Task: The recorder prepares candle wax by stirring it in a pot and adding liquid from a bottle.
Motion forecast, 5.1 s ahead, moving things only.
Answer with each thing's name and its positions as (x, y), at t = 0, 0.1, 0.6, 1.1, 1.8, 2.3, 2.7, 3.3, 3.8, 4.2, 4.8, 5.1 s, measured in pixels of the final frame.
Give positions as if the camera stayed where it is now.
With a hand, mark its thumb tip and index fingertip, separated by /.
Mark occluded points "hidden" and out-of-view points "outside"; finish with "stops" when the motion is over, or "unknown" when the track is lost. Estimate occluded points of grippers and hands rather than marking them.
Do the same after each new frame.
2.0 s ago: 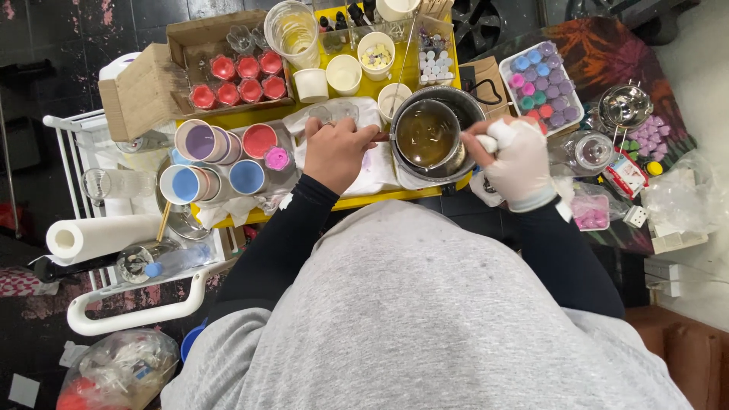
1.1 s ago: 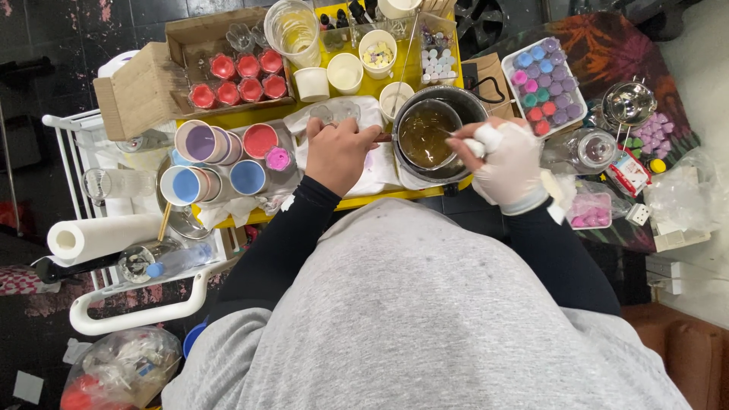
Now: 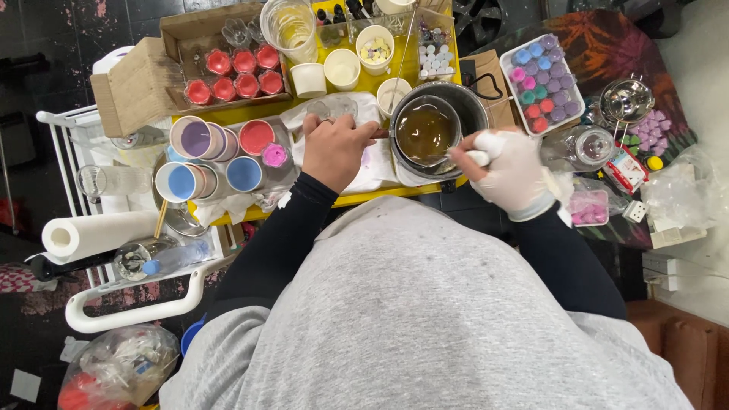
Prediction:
metal stirring spoon with white handle: (453, 155) (439, 148) (439, 138) (449, 128) (453, 155) (441, 155) (441, 156) (450, 133) (457, 135) (452, 132) (462, 144) (444, 134)
right hand: (452, 151)/(464, 152) (434, 156)/(442, 151) (436, 150)/(443, 144) (445, 138)/(450, 135) (453, 155)/(464, 154) (438, 163)/(446, 159) (441, 157)/(454, 156) (443, 146)/(453, 140) (451, 140)/(461, 136) (447, 145)/(453, 135) (465, 148)/(469, 139) (440, 150)/(441, 139)

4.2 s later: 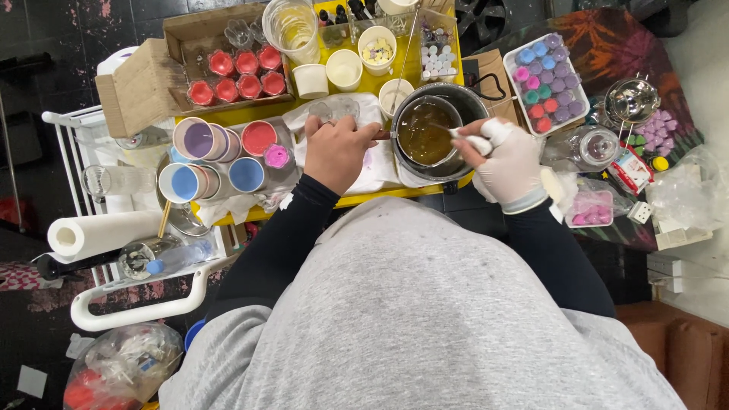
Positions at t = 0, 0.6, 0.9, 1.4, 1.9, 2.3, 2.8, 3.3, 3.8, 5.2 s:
metal stirring spoon with white handle: (456, 133) (466, 146) (448, 136) (455, 133) (462, 140) (459, 137) (463, 137) (463, 139) (466, 149) (461, 144)
right hand: (451, 146)/(457, 137) (468, 149)/(473, 141) (444, 152)/(445, 141) (449, 146)/(452, 136) (460, 145)/(465, 136) (456, 149)/(458, 139) (459, 145)/(465, 133) (460, 147)/(466, 135) (465, 151)/(470, 140) (455, 149)/(464, 145)

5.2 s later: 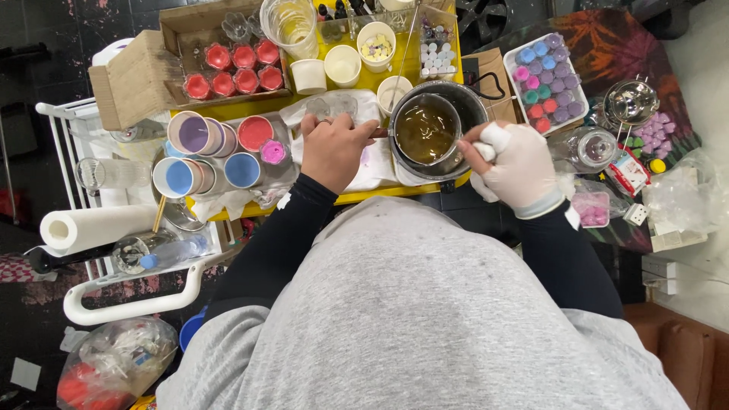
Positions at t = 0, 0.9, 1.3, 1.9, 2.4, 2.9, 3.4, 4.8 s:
metal stirring spoon with white handle: (461, 142) (460, 133) (449, 132) (466, 154) (447, 157) (446, 147) (458, 129) (454, 131)
right hand: (456, 148)/(464, 144) (454, 142)/(461, 134) (440, 148)/(447, 138) (465, 149)/(474, 146) (450, 157)/(454, 151) (445, 151)/(450, 146) (463, 136)/(464, 130) (451, 143)/(454, 132)

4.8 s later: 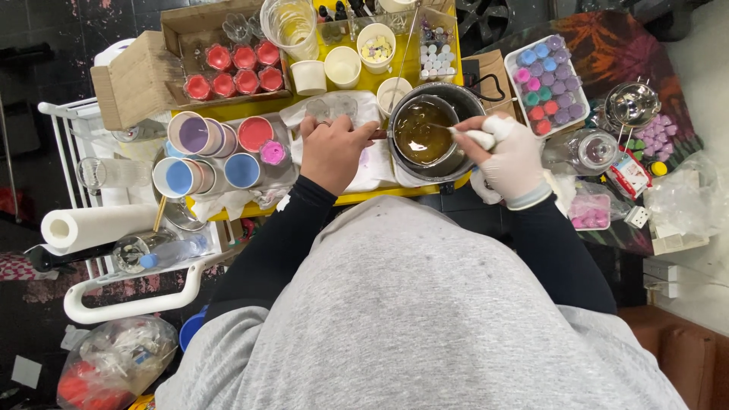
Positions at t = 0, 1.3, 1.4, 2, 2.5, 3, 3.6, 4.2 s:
metal stirring spoon with white handle: (454, 131) (458, 129) (469, 135) (456, 154) (448, 153) (446, 149) (456, 136) (467, 146)
right hand: (452, 143)/(455, 131) (458, 136)/(459, 130) (469, 135)/(475, 132) (461, 153)/(465, 151) (451, 156)/(454, 150) (448, 154)/(451, 147) (455, 144)/(459, 135) (469, 146)/(475, 140)

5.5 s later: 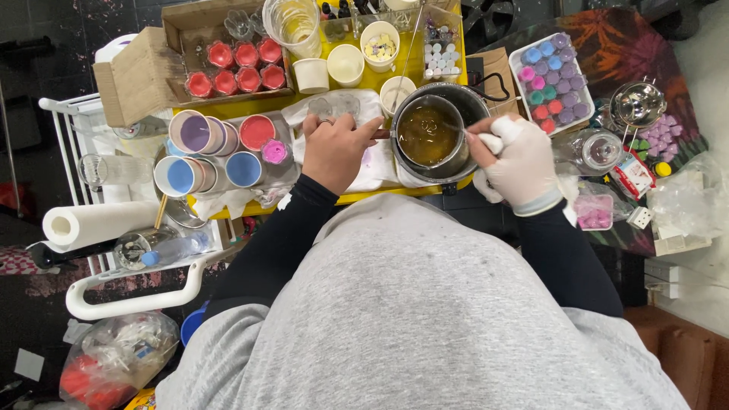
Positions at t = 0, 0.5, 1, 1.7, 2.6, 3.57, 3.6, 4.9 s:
metal stirring spoon with white handle: (467, 133) (467, 136) (455, 130) (463, 156) (461, 138) (472, 122) (472, 120) (456, 133)
left hand: (371, 139)/(380, 122) (372, 141)/(373, 113) (359, 125)/(357, 119) (357, 120)/(364, 118) (358, 122)/(359, 120) stops
right hand: (465, 138)/(469, 131) (468, 142)/(472, 134) (454, 140)/(460, 130) (464, 155)/(470, 151) (456, 137)/(466, 135) (479, 124)/(481, 121) (481, 121)/(484, 119) (453, 144)/(461, 134)

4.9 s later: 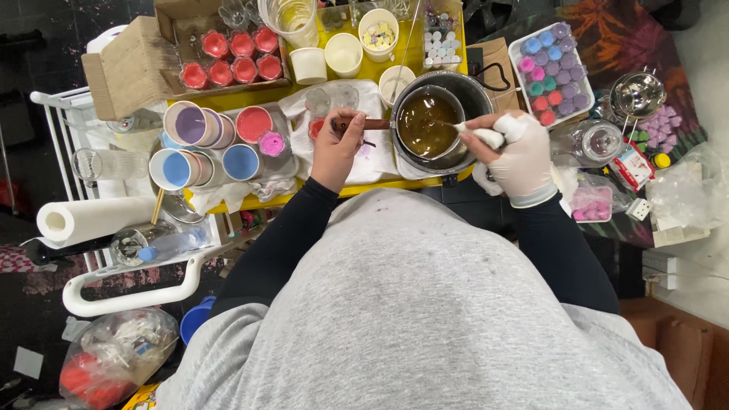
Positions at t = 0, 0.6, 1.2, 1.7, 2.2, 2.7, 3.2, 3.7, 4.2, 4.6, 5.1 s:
metal stirring spoon with white handle: (461, 128) (467, 134) (434, 153) (440, 139) (441, 134) (446, 133) (437, 141) (441, 139) (437, 145) (447, 157) (440, 151)
right hand: (458, 139)/(467, 128) (462, 138)/(470, 136) (429, 165)/(437, 157) (433, 155)/(442, 147) (436, 149)/(444, 143) (438, 151)/(446, 142) (433, 156)/(442, 150) (437, 152)/(444, 147) (435, 158)/(442, 148) (449, 158)/(457, 154) (440, 160)/(446, 153)

